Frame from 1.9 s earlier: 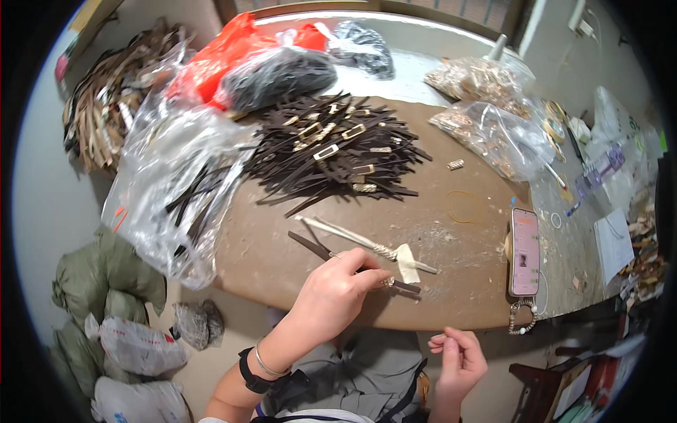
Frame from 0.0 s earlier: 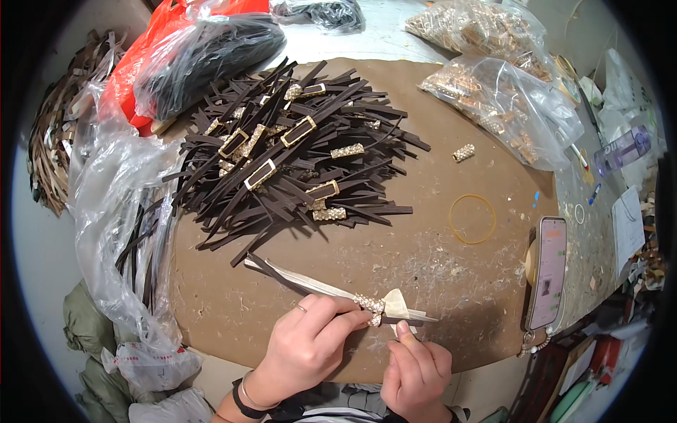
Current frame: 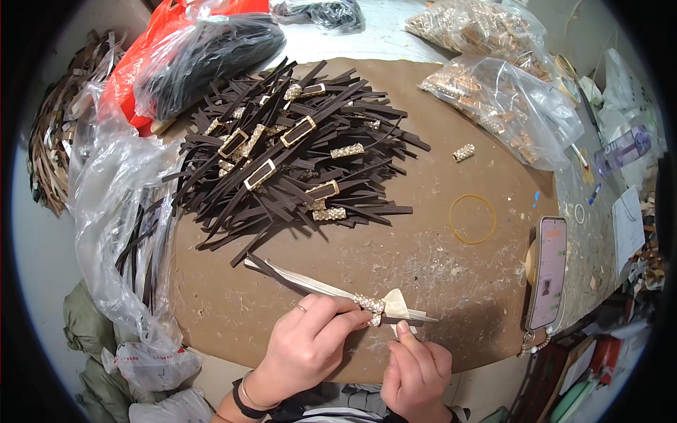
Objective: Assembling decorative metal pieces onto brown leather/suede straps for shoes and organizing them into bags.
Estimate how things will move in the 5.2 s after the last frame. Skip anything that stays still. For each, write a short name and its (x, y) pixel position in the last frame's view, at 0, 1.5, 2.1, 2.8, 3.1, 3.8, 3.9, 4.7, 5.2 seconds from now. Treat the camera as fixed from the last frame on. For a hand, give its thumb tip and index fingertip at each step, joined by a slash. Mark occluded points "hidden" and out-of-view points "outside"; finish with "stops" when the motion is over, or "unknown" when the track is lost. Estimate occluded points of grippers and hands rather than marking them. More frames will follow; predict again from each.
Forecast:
brown strap set with gold ornament: (354, 313) (357, 312) (355, 312) (381, 406) outside outside outside (218, 142) hidden
left hand: (352, 325)/(364, 316) (343, 322)/(366, 313) (344, 320)/(366, 312) (366, 420)/(365, 413) outside outside outside (225, 160)/(213, 138) (161, 248)/(156, 247)
right hand: (395, 354)/(394, 341) (436, 336)/(439, 337) (449, 333)/(444, 328) (390, 402)/(385, 383) outside/(380, 417) outside/(369, 421) outside/(375, 412) (415, 371)/(408, 359) (379, 359)/(365, 342)

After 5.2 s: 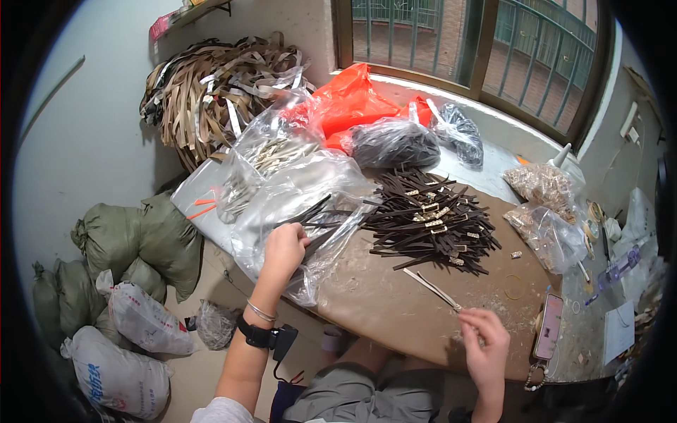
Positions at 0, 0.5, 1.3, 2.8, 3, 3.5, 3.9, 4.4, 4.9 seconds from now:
pair of brown suede straps: (309, 217) (309, 208) (423, 365) (438, 382) (442, 385) (435, 402) (439, 382) (427, 376) (428, 394)
gold rhinestone buckle: (516, 255) (516, 255) (516, 255) (516, 255) (516, 255) (516, 255) (513, 252) (457, 364) (442, 395)
left hand: (306, 239)/(302, 236) (303, 221)/(302, 213) (412, 373)/(419, 370) (428, 393)/(435, 383) (428, 395)/(434, 386) (433, 400)/(436, 408) (428, 386)/(437, 381) (419, 382)/(427, 374) (424, 399)/(426, 393)
right hand: (469, 326)/(465, 315) (459, 368)/(456, 362) (435, 367)/(425, 362) (428, 396)/(425, 393) (449, 391)/(455, 377) (455, 371)/(453, 365) (518, 257)/(515, 246) (468, 359)/(460, 352) (451, 391)/(448, 386)

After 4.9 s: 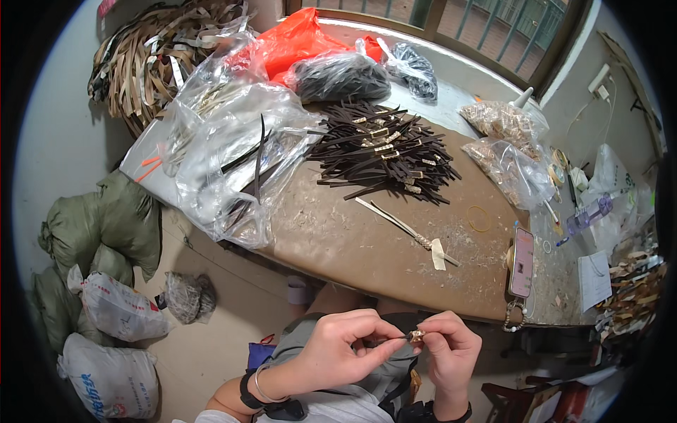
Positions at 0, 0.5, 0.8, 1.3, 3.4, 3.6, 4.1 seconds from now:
pair of brown suede straps: (400, 337) (406, 341) (409, 343) (409, 332) (392, 337) (410, 330) (402, 252)
gold rhinestone buckle: (416, 337) (422, 342) (421, 344) (434, 326) (442, 345) (447, 324) (440, 246)
left hand: (396, 343)/(397, 336) (402, 347)/(402, 340) (403, 347)/(404, 341) (408, 337)/(407, 329) (402, 346)/(411, 339) (395, 329)/(407, 322) (405, 262)/(418, 257)
right hand: (426, 333)/(422, 326) (425, 337)/(422, 336) (424, 339)/(422, 336) (415, 342)/(428, 333) (410, 354)/(416, 340) (436, 339)/(443, 330) (458, 308)/(458, 302)

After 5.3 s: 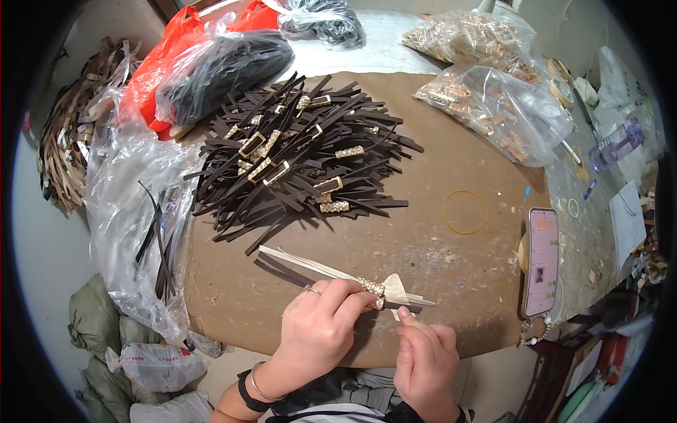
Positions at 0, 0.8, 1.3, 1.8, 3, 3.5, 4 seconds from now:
pair of brown suede straps: (347, 296) (352, 295) (352, 297) (357, 297) (278, 260) stops
gold rhinestone buckle: (378, 302) (375, 300) (376, 299) (375, 300) (328, 226) stops
right hand: (405, 341)/(401, 331) (421, 318)/(429, 311) (430, 319)/(435, 312) (442, 324)/(444, 316) (438, 354)/(432, 351) (438, 375)/(424, 377) (456, 363)/(456, 351)

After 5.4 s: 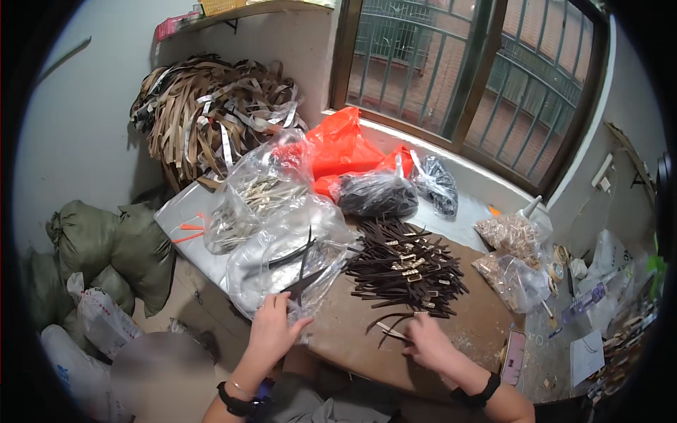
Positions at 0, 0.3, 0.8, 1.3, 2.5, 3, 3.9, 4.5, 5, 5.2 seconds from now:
cream sample strap with ornament: (400, 335) (394, 336) (383, 261) (385, 268) (380, 291) (386, 296) (332, 193) hidden hidden hidden
clear plastic bag for brown straps: (291, 264) (289, 262) (278, 259) (279, 259) (270, 260) (269, 262) (255, 264) (260, 253) (273, 258) (272, 255)
bunch of brown straps with buckles: (404, 264) (404, 264) (395, 252) (391, 253) stops
left hand: (300, 319)/(289, 300) (271, 308)/(272, 297) (242, 305)/(236, 277) (245, 301)/(239, 271) (257, 318)/(259, 298) (255, 319)/(259, 302) (264, 324)/(268, 309) (259, 322)/(261, 302) (263, 320)/(265, 300) (257, 317)/(254, 293)
right hand: (407, 349)/(414, 332) (408, 332)/(405, 320) (405, 284)/(389, 228) (407, 272)/(397, 238) (405, 298)/(402, 291) (412, 299)/(413, 296) (361, 188)/(362, 183) (383, 223)/(388, 197) (390, 273)/(394, 227) (392, 281)/(393, 225)

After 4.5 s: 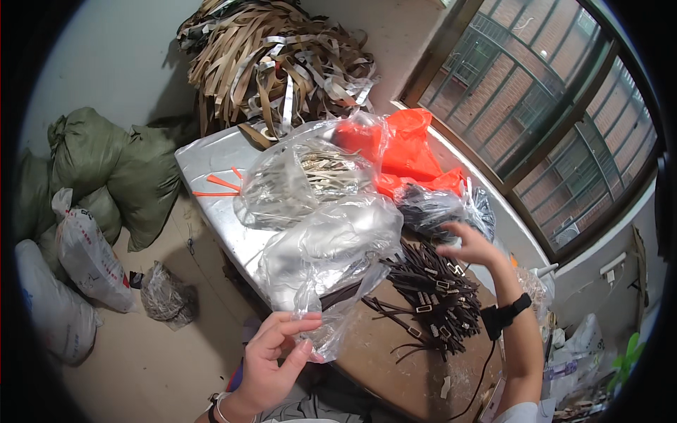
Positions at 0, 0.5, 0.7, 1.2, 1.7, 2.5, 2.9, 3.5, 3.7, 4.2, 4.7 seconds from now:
clear plastic bag for brown straps: (328, 264) (343, 276) (345, 274) (354, 287) (353, 286) (311, 261) (363, 274) (412, 303) (414, 306) (393, 307) (374, 305)
bunch of brown straps with buckles: (432, 280) (429, 283) (429, 280) (450, 276) (481, 281) (330, 271) (367, 293) (413, 321) (418, 328) (393, 332) (371, 331)
bunch of brown straps with buckles: hidden hidden hidden (456, 342) (456, 342) (456, 342) (456, 342) (449, 333) (445, 333) (424, 328) (476, 349)
left hand: (307, 345)/(316, 325) (314, 345)/(321, 322) (310, 343)/(313, 314) (306, 333)/(302, 282) (308, 315)/(318, 269) (276, 304)/(282, 249) (295, 267)/(303, 216) (320, 324)/(337, 258) (332, 327)/(349, 264) (312, 315)/(319, 251) (309, 320)/(317, 250)
right hand: (436, 251)/(443, 224) (423, 301)/(433, 253) (418, 307)/(433, 251) (454, 296)/(468, 267) (487, 290)/(506, 253) (290, 251)/(289, 199) (436, 269)/(431, 247) (439, 320)/(442, 280) (421, 358)/(432, 292) (426, 341)/(432, 313) (477, 347)/(482, 320)

